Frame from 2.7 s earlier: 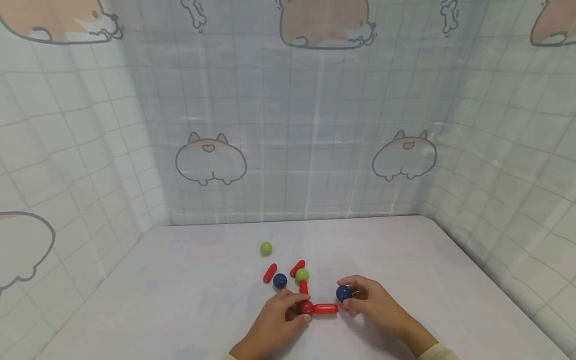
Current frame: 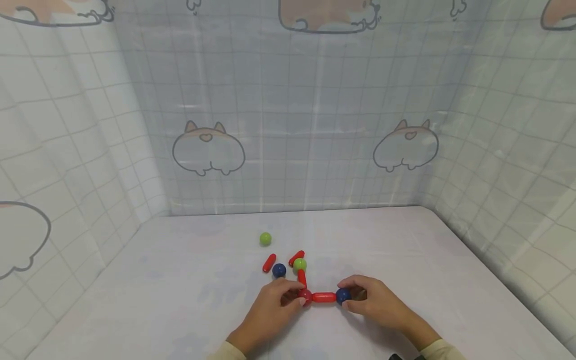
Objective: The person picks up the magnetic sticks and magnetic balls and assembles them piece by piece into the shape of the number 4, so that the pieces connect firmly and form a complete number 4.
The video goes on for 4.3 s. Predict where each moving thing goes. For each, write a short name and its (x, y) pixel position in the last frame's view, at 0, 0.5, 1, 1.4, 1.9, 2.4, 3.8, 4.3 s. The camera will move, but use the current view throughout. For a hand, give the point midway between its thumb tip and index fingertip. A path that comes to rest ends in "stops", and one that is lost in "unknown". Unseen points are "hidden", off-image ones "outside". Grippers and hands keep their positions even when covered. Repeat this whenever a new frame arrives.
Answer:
left hand: (299, 298) (284, 277) (267, 255) (261, 247) (263, 257) (263, 264) (258, 255) (261, 253)

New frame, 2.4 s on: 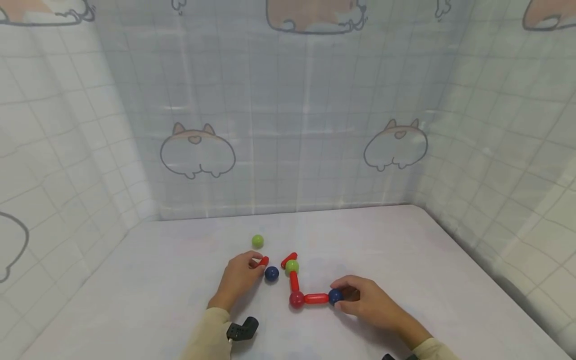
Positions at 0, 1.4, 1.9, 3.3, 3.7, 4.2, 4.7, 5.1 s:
red magnetic stick: (262, 264) (260, 258) (264, 261) (269, 258) (269, 255) (271, 253) (279, 257) (296, 259)
left hand: (254, 267) (249, 257) (252, 256) (259, 253) (258, 250) (260, 249) (268, 251) (286, 254)

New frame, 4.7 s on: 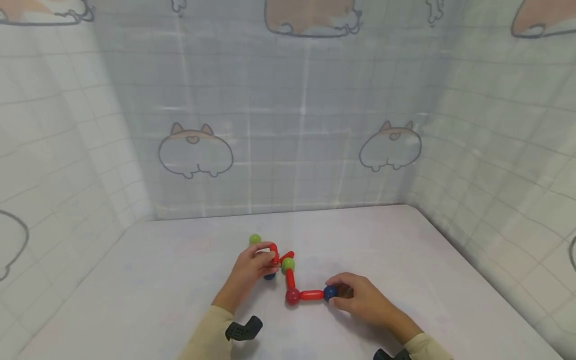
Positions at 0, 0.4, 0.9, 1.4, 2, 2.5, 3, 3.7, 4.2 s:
red magnetic stick: (275, 255) (291, 257) (309, 262) (320, 270) stops
left hand: (264, 250) (282, 252) (301, 259) (312, 268) (319, 272) (319, 275) (317, 272) (286, 248) (269, 236)

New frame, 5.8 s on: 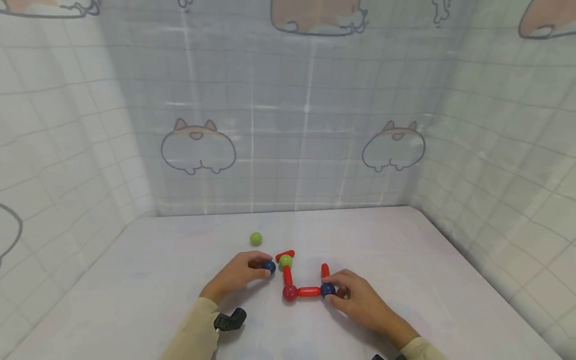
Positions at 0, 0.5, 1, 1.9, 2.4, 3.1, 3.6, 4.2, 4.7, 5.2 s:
blue magnetic ball: (269, 267) (283, 249) (298, 248) (307, 249) (314, 255) (317, 256) stops
left hand: (264, 269) (277, 251) (292, 249) (301, 250) (309, 256) (312, 258) (314, 260) (313, 261) (313, 258) (305, 249)

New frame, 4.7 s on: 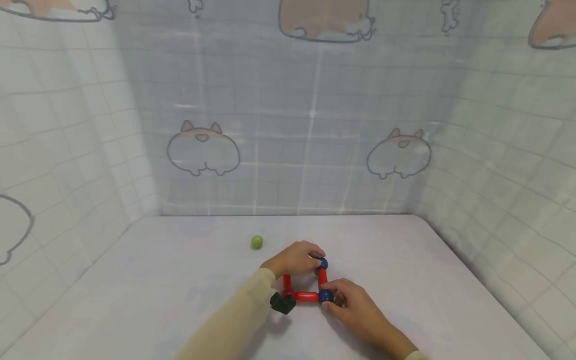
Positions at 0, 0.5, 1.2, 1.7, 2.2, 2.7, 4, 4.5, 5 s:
red magnetic stick: hidden hidden (285, 257) (285, 257) (284, 255) (281, 256) (272, 264) (278, 275) (288, 281)
left hand: (315, 263) (307, 254) (272, 245) (273, 253) (273, 259) (270, 262) (261, 270) (268, 282) (279, 284)

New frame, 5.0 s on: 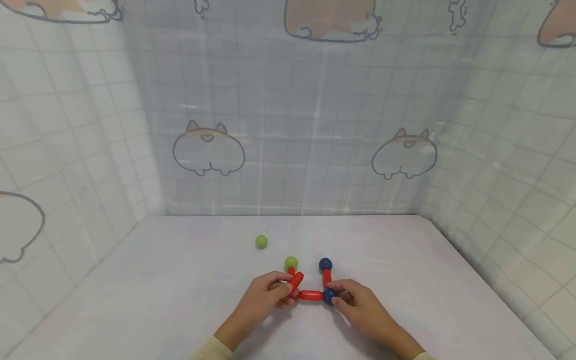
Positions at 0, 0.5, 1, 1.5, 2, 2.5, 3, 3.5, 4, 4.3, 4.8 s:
red magnetic stick: (294, 282) (308, 292) (311, 290) (313, 304) (324, 315) (328, 316) stops
left hand: (285, 285) (300, 295) (303, 287) (309, 301) (323, 314) (327, 315) (326, 314) (323, 313) (323, 316) stops

